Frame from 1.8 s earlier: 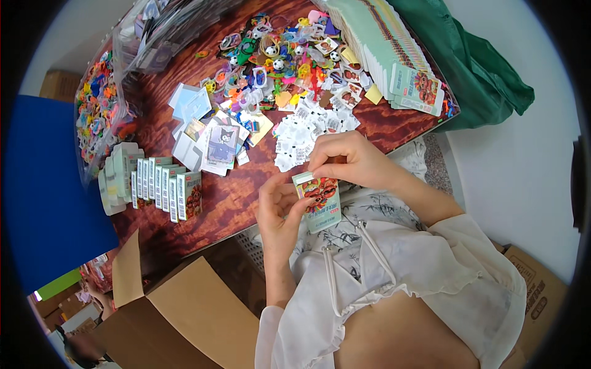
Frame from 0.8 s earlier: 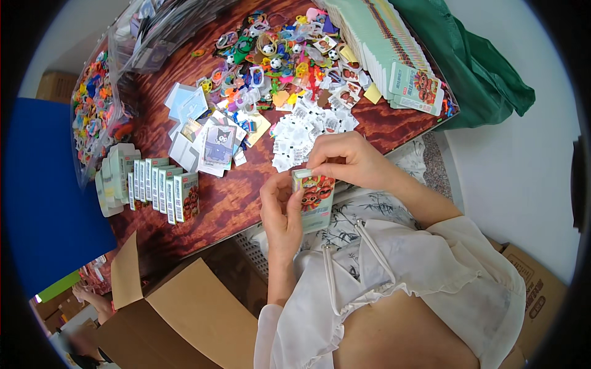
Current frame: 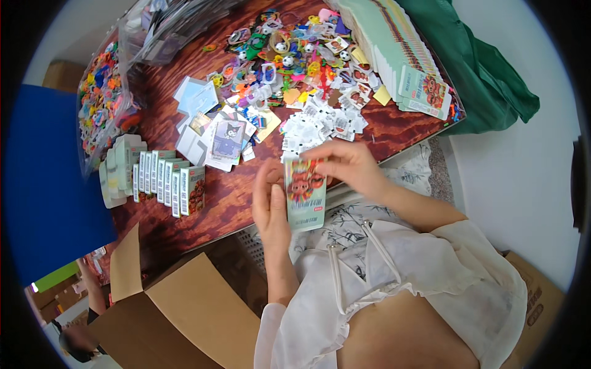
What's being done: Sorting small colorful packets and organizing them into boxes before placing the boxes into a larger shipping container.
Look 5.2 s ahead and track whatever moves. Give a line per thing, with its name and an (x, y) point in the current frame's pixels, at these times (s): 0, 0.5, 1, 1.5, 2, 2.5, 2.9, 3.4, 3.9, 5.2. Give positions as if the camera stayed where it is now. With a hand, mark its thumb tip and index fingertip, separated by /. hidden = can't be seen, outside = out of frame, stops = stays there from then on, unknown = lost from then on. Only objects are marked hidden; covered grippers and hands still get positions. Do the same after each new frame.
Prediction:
mint-green printed carton: (306, 194) (231, 191) (242, 194) (261, 186) (269, 177) (267, 177) (262, 171) stops
purple cartoon card: (228, 139) (228, 140) (225, 124) (270, 165) hidden hidden hidden hidden hidden hidden
white plastic toy ring: hidden hidden hidden hidden hidden (277, 89) (264, 116) (276, 137) (286, 126) (257, 145)
left hand: (283, 186)/(271, 162) (262, 199)/(216, 186) (257, 203)/(221, 190) (278, 192)/(240, 174) (284, 189)/(247, 170) (286, 187)/(248, 169) (281, 177)/(240, 167) (280, 182)/(238, 167) (277, 183)/(239, 168) (283, 178)/(241, 162)
right hand: (319, 165)/(307, 154) (242, 153)/(235, 124) (240, 125)/(247, 113) (280, 167)/(282, 152) (273, 114)/(269, 110) (284, 90)/(282, 87) (272, 128)/(265, 119) (269, 141)/(269, 139) (287, 126)/(284, 119) (262, 150)/(256, 138)

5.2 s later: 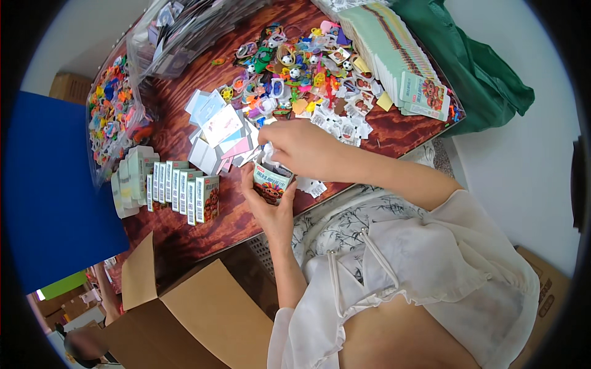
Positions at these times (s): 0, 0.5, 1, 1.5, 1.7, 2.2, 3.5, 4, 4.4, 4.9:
white plastic toy ring: (269, 153) (266, 165) hidden hidden hidden hidden hidden hidden hidden hidden
small white printed packet: hidden hidden hidden hidden hidden (349, 114) (375, 120) (368, 119) (374, 118) (351, 132)
right hand: (274, 158)/(268, 147) (272, 165)/(271, 162) (275, 170)/(272, 162) (340, 105)/(341, 103) (348, 122)/(349, 115) (349, 117)/(352, 114) (373, 122)/(370, 116) (368, 123)/(365, 115) (372, 118)/(369, 114) (351, 134)/(358, 124)

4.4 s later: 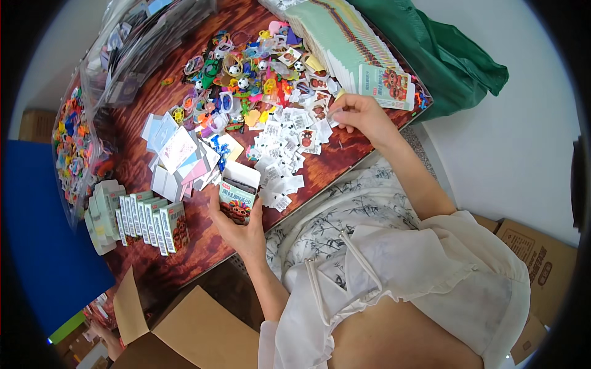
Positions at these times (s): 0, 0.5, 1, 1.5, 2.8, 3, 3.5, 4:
mint-green printed carton: (237, 196) (238, 196) (244, 196) (258, 200) (293, 196) (294, 197) (294, 203) (192, 217)
small white printed packet: (333, 118) (311, 136) (319, 122) hidden hidden hidden hidden hidden
left hand: (257, 200)/(217, 189) (257, 201)/(216, 190) (269, 204)/(219, 192) (284, 199)/(240, 188) (284, 206)/(254, 183) (286, 207)/(253, 182) (286, 211)/(260, 183) (191, 228)/(171, 215)
right hand: (332, 118)/(328, 115) (311, 138)/(317, 126) (320, 121)/(322, 113) (268, 194)/(257, 182) (296, 179)/(289, 177) (289, 175)/(286, 170) (302, 184)/(290, 180) (307, 175)/(294, 168)

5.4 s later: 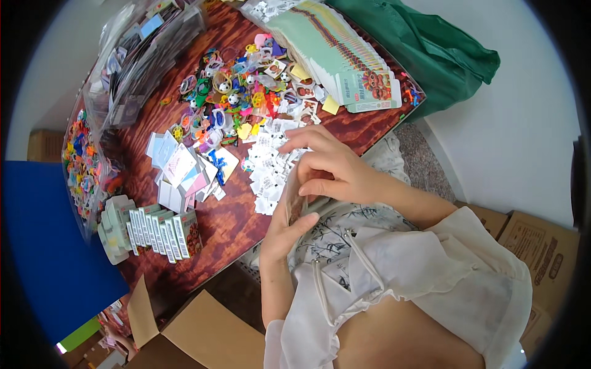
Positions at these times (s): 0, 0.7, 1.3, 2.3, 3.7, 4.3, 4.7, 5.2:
mint-green printed carton: (295, 192) (286, 195) (281, 197) (282, 197) (271, 201) (274, 205) (281, 205) (275, 214)
left hand: (313, 217)/(299, 177) (299, 211)/(297, 173) (291, 214)/(297, 173) (289, 215)/(293, 172) (285, 217)/(285, 177) (280, 209)/(270, 189) (280, 219)/(253, 196) (266, 215)/(233, 200)
right hand: (306, 191)/(300, 178) (312, 140)/(317, 104) (284, 115)/(295, 83) (375, 106)/(394, 66) (282, 88)/(281, 82) (286, 191)/(270, 181) (288, 184)/(281, 179) (273, 198)/(263, 193)

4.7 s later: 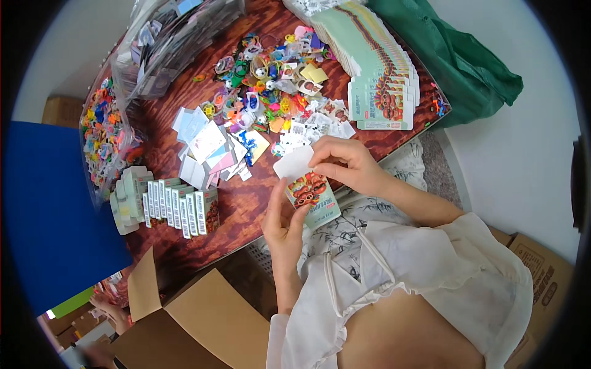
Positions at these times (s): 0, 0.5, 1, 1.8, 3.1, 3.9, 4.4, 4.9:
mint-green printed carton: (309, 191) (304, 199) (309, 198) (295, 204) (250, 200) (259, 188) stops
white and pink cartoon card: (207, 142) (207, 142) (207, 142) (207, 142) (231, 149) hidden hidden hidden
left hand: (304, 205)/(281, 179) (291, 199)/(262, 180) (298, 197)/(267, 173) (276, 194)/(272, 180) (265, 212)/(229, 200) (274, 200)/(239, 185) (268, 207)/(236, 192) (271, 208)/(238, 192)
right hand: (318, 172)/(313, 167) (303, 184)/(295, 177) (307, 177)/(302, 174) (295, 181)/(286, 179) (238, 139)/(233, 134) (275, 151)/(271, 146) (302, 162)/(304, 156) (298, 168)/(296, 158)

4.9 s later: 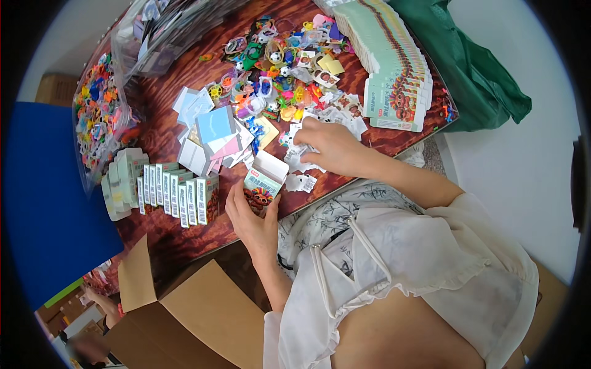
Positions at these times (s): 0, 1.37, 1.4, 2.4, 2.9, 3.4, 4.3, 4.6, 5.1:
small white printed packet: (299, 148) (311, 139) (309, 137) (264, 156) hidden hidden hidden hidden hidden
white and blue toy ring: (265, 86) (265, 86) (265, 86) (265, 86) (264, 86) (269, 80) (257, 163) hidden hidden
left hand: (274, 199)/(242, 181) (271, 201)/(240, 184) (272, 201)/(240, 183) (280, 188)/(245, 166) (278, 189)/(242, 167) (276, 191)/(241, 172) (278, 188)/(242, 168) (270, 191)/(236, 176) (268, 193)/(235, 179)
right hand: (306, 159)/(303, 149) (310, 143)/(313, 136) (309, 139)/(312, 132) (272, 155)/(272, 148) (288, 89)/(279, 85) (286, 85)/(277, 81) (266, 159)/(264, 155) (299, 137)/(295, 132) (304, 147)/(307, 143)

